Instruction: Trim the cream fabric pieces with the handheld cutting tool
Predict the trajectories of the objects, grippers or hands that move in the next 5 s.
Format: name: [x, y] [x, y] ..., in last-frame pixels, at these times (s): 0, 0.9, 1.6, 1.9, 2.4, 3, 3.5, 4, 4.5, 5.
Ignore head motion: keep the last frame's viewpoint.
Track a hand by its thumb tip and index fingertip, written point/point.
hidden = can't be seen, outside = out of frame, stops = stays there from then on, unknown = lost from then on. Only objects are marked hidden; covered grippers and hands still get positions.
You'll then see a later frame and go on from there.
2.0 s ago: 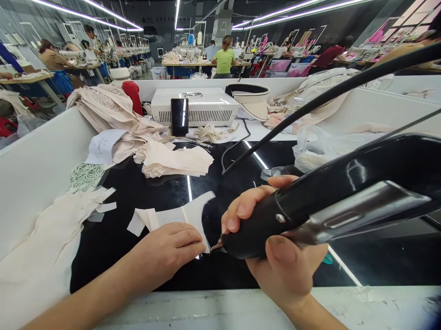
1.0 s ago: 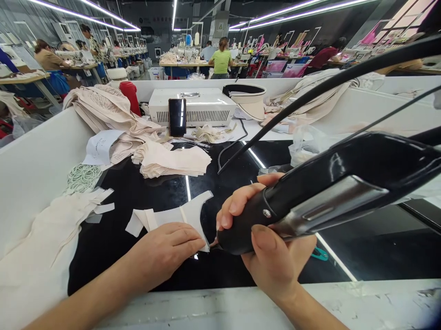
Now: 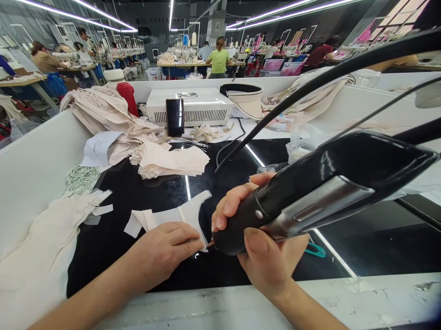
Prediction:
black handheld cutting tool: [316, 192] [320, 191] [307, 202] [333, 195] [308, 169] [302, 171] [301, 170] [308, 177] [319, 185] [313, 177]
cream fabric piece: [174, 219] [173, 220] [176, 224] [176, 237] [178, 244] [175, 241] [174, 242] stops
left hand: [189, 244]/[207, 246] [189, 247]/[208, 244] [180, 238]/[199, 237] [182, 250]/[202, 265] [204, 233]/[222, 234] [213, 236]/[219, 229] [215, 236]/[220, 229] [215, 236]/[222, 229] [207, 239]/[216, 237] [198, 241]/[214, 238]
right hand: [245, 230]/[256, 182] [246, 226]/[258, 181] [246, 236]/[260, 206] [270, 213]/[281, 187] [264, 175]/[280, 174] [260, 177]/[281, 175] [254, 178]/[272, 174] [263, 185]/[276, 174] [269, 190]/[283, 178] [270, 186]/[277, 169]

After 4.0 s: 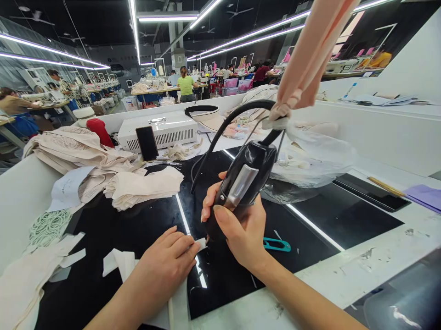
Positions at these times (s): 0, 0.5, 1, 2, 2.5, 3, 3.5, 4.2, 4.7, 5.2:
black handheld cutting tool: [240, 186] [245, 192] [237, 187] [246, 188] [236, 196] [244, 196] [250, 193] [240, 198] [252, 196] [263, 208]
left hand: [195, 255]/[202, 246] [187, 261]/[197, 256] [181, 265]/[196, 258] [183, 264]/[196, 258] [183, 266]/[196, 257] [183, 266]/[196, 258] [182, 265]/[196, 258] [182, 266]/[196, 257] [182, 266]/[195, 258] [166, 272]/[192, 252]
right hand: [209, 199]/[221, 186] [212, 203]/[225, 190] [207, 202]/[219, 183] [213, 201]/[222, 179] [207, 212]/[214, 189] [216, 213]/[222, 185] [218, 209]/[225, 183] [210, 213]/[218, 188] [217, 209]/[228, 185] [218, 223]/[236, 205]

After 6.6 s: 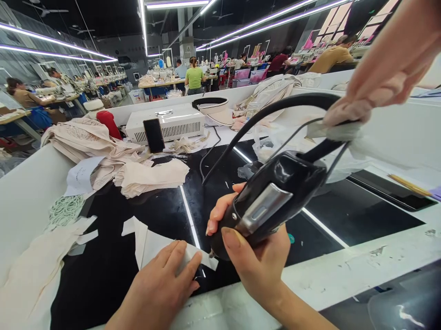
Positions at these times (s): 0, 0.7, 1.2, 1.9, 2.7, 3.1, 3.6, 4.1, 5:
black handheld cutting tool: [265, 204] [272, 214] [236, 192] [233, 194] [233, 193] [227, 192] [224, 196] [232, 202] [218, 197]
left hand: [197, 277]/[198, 253] [192, 281]/[195, 264] [192, 283]/[198, 260] [192, 283]/[199, 262] [187, 279]/[199, 263] [187, 279]/[199, 263] [185, 283]/[189, 261] [185, 295]/[189, 267] [188, 303]/[191, 271]
right hand: [216, 218]/[236, 195] [220, 236]/[236, 215] [199, 212]/[214, 191] [195, 212]/[211, 194] [196, 215]/[212, 193] [191, 211]/[207, 191] [183, 215]/[201, 194] [185, 226]/[207, 202] [177, 216]/[195, 204]

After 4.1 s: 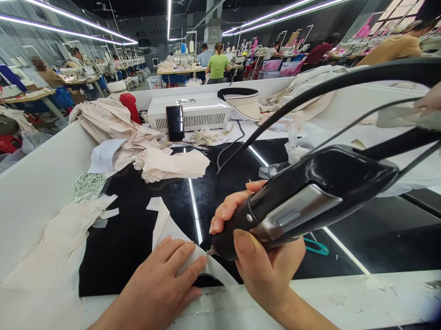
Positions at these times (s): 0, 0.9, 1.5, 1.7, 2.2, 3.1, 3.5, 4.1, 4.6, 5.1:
black handheld cutting tool: [295, 204] [273, 195] [253, 190] [260, 185] [332, 200] [326, 203] [332, 205] [353, 211] [349, 207] [325, 193]
cream fabric piece: [179, 252] [181, 255] [181, 254] [184, 256] [180, 234] [179, 243] [176, 242] [176, 244] [175, 241] [173, 239]
left hand: [199, 285]/[206, 259] [202, 292]/[207, 263] [197, 287]/[206, 262] [184, 263]/[194, 256] [191, 234]/[196, 228] [217, 256]/[231, 259] [211, 254]/[222, 250] [210, 265]/[222, 256] [208, 262]/[218, 252] [202, 259]/[216, 251]
right hand: [231, 221]/[252, 198] [219, 209]/[236, 199] [209, 204]/[226, 185] [223, 196]/[234, 176] [281, 213]/[284, 183] [266, 210]/[285, 195] [260, 217]/[289, 193] [289, 239]/[296, 207] [274, 230]/[283, 195] [263, 218]/[273, 184]

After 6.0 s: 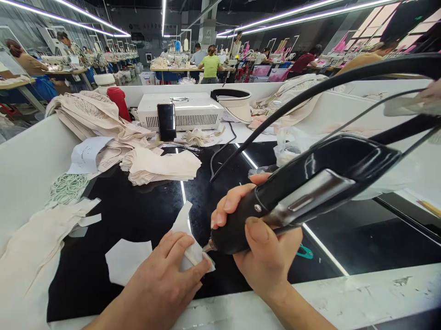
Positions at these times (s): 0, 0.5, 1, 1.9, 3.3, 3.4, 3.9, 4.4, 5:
black handheld cutting tool: [300, 192] [288, 196] [312, 209] [300, 206] [259, 189] [259, 188] [258, 189] [231, 179] [238, 171]
cream fabric piece: [162, 250] [163, 261] [170, 276] [171, 279] [164, 277] stops
left hand: [195, 271]/[210, 260] [197, 283]/[209, 262] [181, 249]/[191, 247] [183, 274]/[197, 256] [183, 248]/[191, 241] [182, 244]/[190, 241] [174, 248]/[185, 245] stops
right hand: [244, 213]/[253, 183] [234, 210]/[247, 188] [244, 225]/[253, 203] [242, 228]/[251, 189] [212, 205]/[230, 188] [213, 205]/[231, 189] [215, 210]/[230, 180] [199, 188]/[216, 173] [200, 184]/[219, 173]

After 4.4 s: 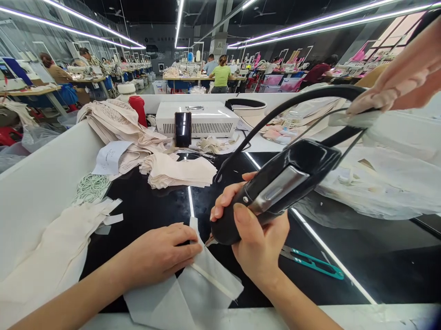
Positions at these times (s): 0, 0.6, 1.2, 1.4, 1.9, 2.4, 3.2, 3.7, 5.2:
black handheld cutting tool: [273, 191] [280, 184] [328, 174] [363, 181] stops
cream fabric piece: [185, 284] [183, 284] [178, 281] [179, 274] [193, 275] [201, 306] [202, 310] [201, 305] [199, 309]
teal thread snips: [311, 262] [311, 262] [311, 262] [311, 262] [333, 268] [335, 298] [277, 301] [269, 293] [262, 290]
left hand: [194, 256]/[202, 253] [192, 256]/[201, 251] [205, 261]/[209, 264] [200, 254]/[201, 261] [214, 256]/[209, 259] [248, 278]/[229, 275] [242, 285]/[242, 285] [242, 281]/[239, 282] [238, 280]/[240, 292]
right hand: [231, 197]/[245, 183] [232, 193]/[248, 183] [277, 237]/[264, 196] [300, 257]/[284, 221] [321, 263]/[309, 262] [312, 286]/[278, 261] [264, 290]/[244, 292] [258, 286]/[243, 294] [254, 284]/[241, 296]

